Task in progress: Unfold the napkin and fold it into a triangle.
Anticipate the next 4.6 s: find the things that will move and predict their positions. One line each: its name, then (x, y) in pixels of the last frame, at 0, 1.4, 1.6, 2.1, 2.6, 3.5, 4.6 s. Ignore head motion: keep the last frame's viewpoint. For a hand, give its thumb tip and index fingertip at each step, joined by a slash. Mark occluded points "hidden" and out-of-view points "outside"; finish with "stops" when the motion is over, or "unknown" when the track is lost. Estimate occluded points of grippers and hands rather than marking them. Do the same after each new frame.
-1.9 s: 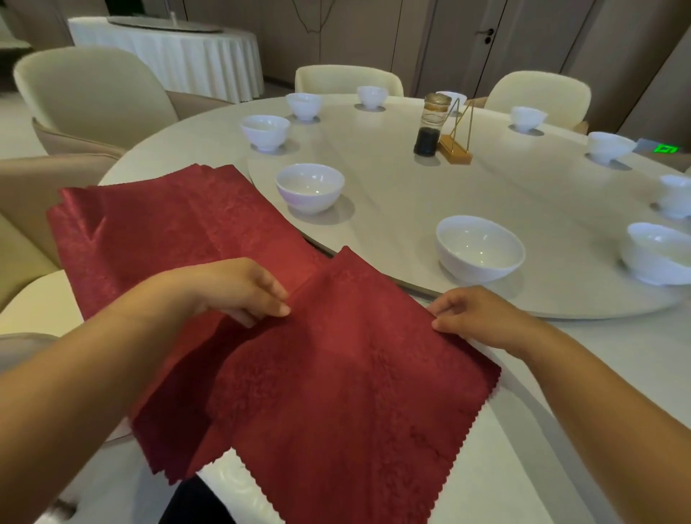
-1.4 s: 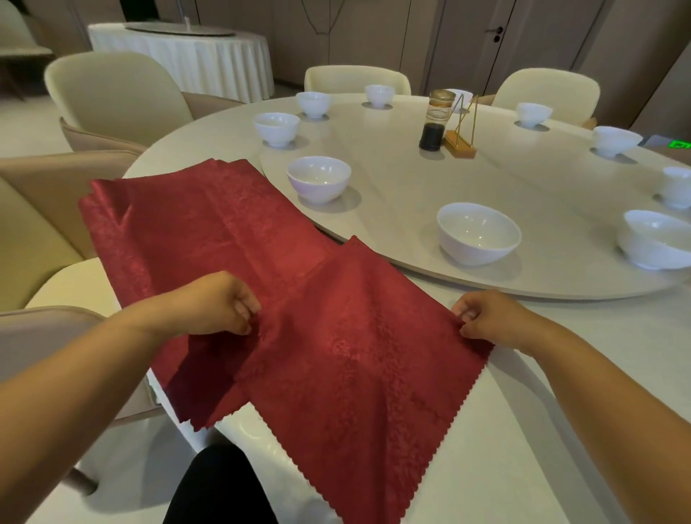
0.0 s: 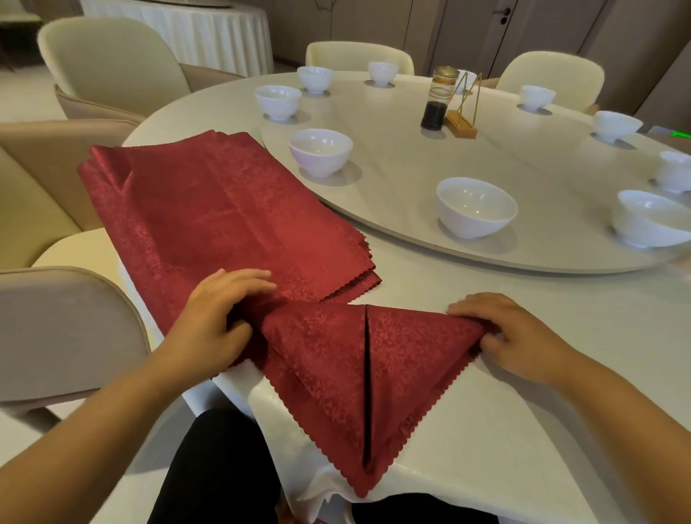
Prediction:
red cloth napkin: (365, 373) (364, 368) (363, 368) (370, 373) (362, 385) (357, 382) (345, 378)
left hand: (243, 318)/(285, 277) (373, 460)/(373, 369) (373, 470)/(370, 371) (363, 340)/(352, 313) (364, 351)/(344, 332) (344, 334)/(326, 291) (275, 320)/(287, 294)
right hand: (481, 336)/(435, 312) (377, 435)/(361, 395) (375, 414)/(359, 400) (385, 436)/(362, 430) (376, 334)/(376, 292) (359, 344)/(339, 292) (350, 342)/(336, 292)

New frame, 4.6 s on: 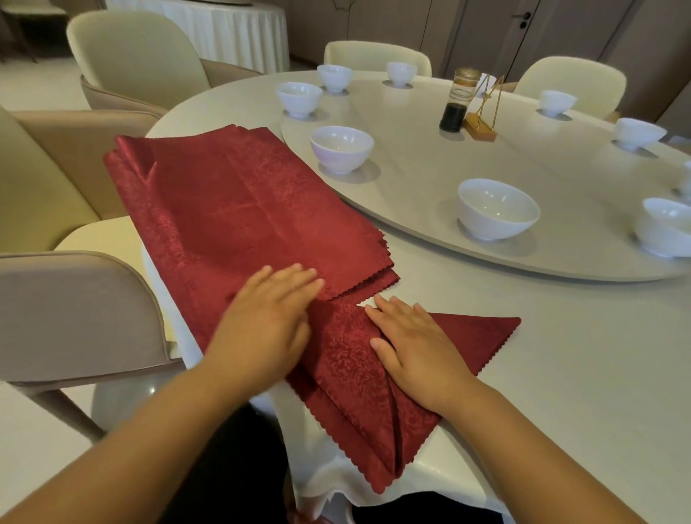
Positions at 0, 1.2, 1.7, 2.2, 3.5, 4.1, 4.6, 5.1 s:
red cloth napkin: (365, 373) (376, 370) (386, 247) (380, 331) (350, 318) (439, 357) (418, 308) (428, 340)
left hand: (298, 312)/(308, 288) (343, 332)/(331, 321) (332, 249)/(327, 247) (364, 365)/(357, 361) (262, 283)/(260, 271) (510, 290)/(516, 273) (517, 333)/(521, 329) (413, 288)/(412, 267)
right hand: (373, 337)/(356, 288) (427, 303)/(440, 300) (455, 259)/(454, 261) (408, 336)/(399, 323) (375, 347)/(349, 311) (467, 348)/(454, 322) (510, 316)/(515, 319) (493, 344)/(479, 320)

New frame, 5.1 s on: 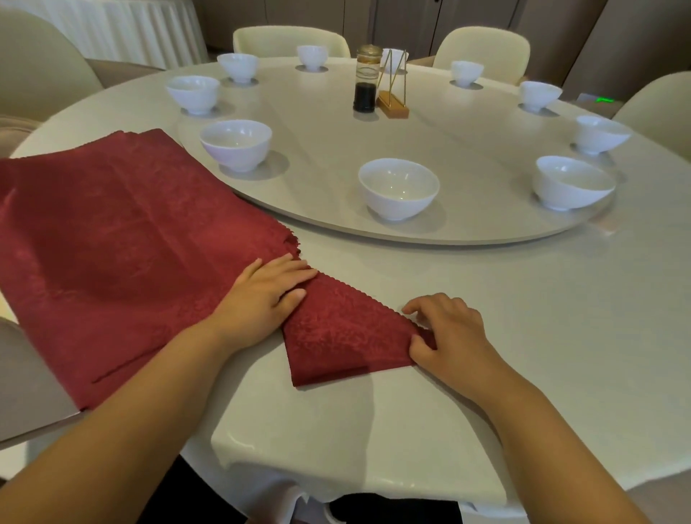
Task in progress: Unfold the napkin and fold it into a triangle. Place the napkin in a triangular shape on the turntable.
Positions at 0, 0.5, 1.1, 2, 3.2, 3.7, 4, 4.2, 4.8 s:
red cloth napkin: (340, 335) (384, 332) (341, 334) (332, 306) (349, 284) (409, 257) (509, 204) (538, 173) (450, 148)
left hand: (311, 285)/(321, 261) (306, 294)/(321, 259) (309, 296)/(326, 258) (301, 296)/(328, 262) (343, 298)/(336, 252) (351, 229)/(351, 198) (365, 241)/(361, 228) (357, 250)/(355, 242) (360, 231)/(344, 226)
right hand: (402, 328)/(391, 304) (306, 314)/(316, 270) (421, 354)/(430, 281) (333, 328)/(318, 318) (357, 271)/(376, 256) (427, 233)/(437, 236) (530, 185)/(543, 189) (570, 150)/(585, 153) (477, 120)/(481, 125)

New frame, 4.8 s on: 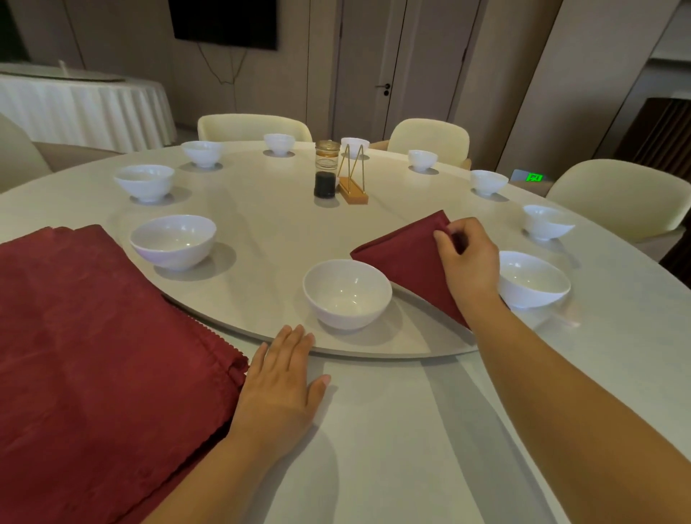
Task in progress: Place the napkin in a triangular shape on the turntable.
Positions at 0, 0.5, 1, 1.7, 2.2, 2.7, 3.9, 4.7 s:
red cloth napkin: (416, 261) (406, 266) (404, 264) (419, 276) stops
red cloth napkin: (86, 351) (86, 351) (86, 351) (86, 351) (86, 351) (86, 352) (160, 413) (240, 427)
left hand: (323, 355)/(305, 340) (326, 356)/(312, 336) (319, 373)/(309, 335) (317, 359)/(310, 310) outside outside outside outside
right hand: (439, 228)/(443, 231) (417, 264)/(431, 254) (414, 280)/(426, 274) (426, 345)/(433, 322) (112, 522)/(122, 437) (140, 514)/(147, 474) outside (256, 329)/(223, 358)

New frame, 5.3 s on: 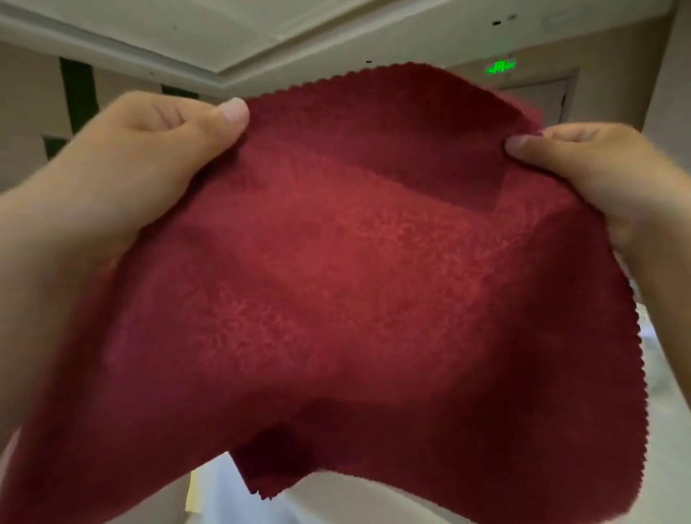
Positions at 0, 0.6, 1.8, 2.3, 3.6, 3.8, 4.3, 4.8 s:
red cloth napkin: (356, 276) (336, 411) (354, 468) (360, 479) (357, 492) (357, 500) (357, 499) (345, 494)
left hand: (247, 91)/(277, 158) (287, 309)/(275, 327) (356, 463)/(348, 428) (366, 458)/(349, 441) outside outside outside (245, 521)/(238, 520)
right hand: (495, 139)/(503, 160) (388, 301)/(395, 305) (444, 481)/(462, 491) (450, 474)/(461, 482) (372, 492)/(353, 443) (370, 494)/(352, 445) (368, 495)/(352, 445) (365, 484)/(358, 447)

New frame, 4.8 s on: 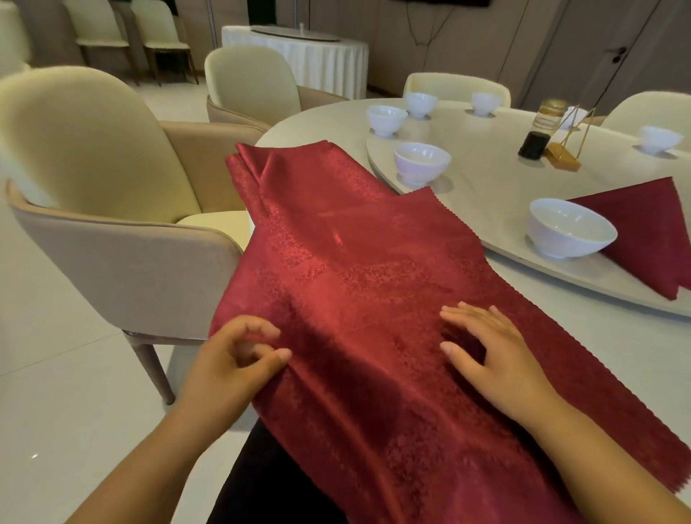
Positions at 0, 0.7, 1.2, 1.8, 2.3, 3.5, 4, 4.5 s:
red cloth napkin: (399, 346) (420, 303) (416, 300) (405, 292) (406, 292) (418, 279) (419, 275) (418, 272)
left hand: (295, 347)/(288, 345) (363, 230)/(370, 220) (401, 236)/(409, 224) (392, 206)/(381, 202) (379, 198)/(373, 193) (440, 292)/(406, 274) (425, 301)/(411, 259) (426, 302)/(411, 261)
right hand: (432, 345)/(425, 307) (498, 336)/(512, 298) (488, 297)/(484, 272) (533, 330)/(534, 306) (540, 332)/(544, 314) (572, 321)/(584, 337) (452, 334)/(451, 326) (600, 365)/(625, 345)

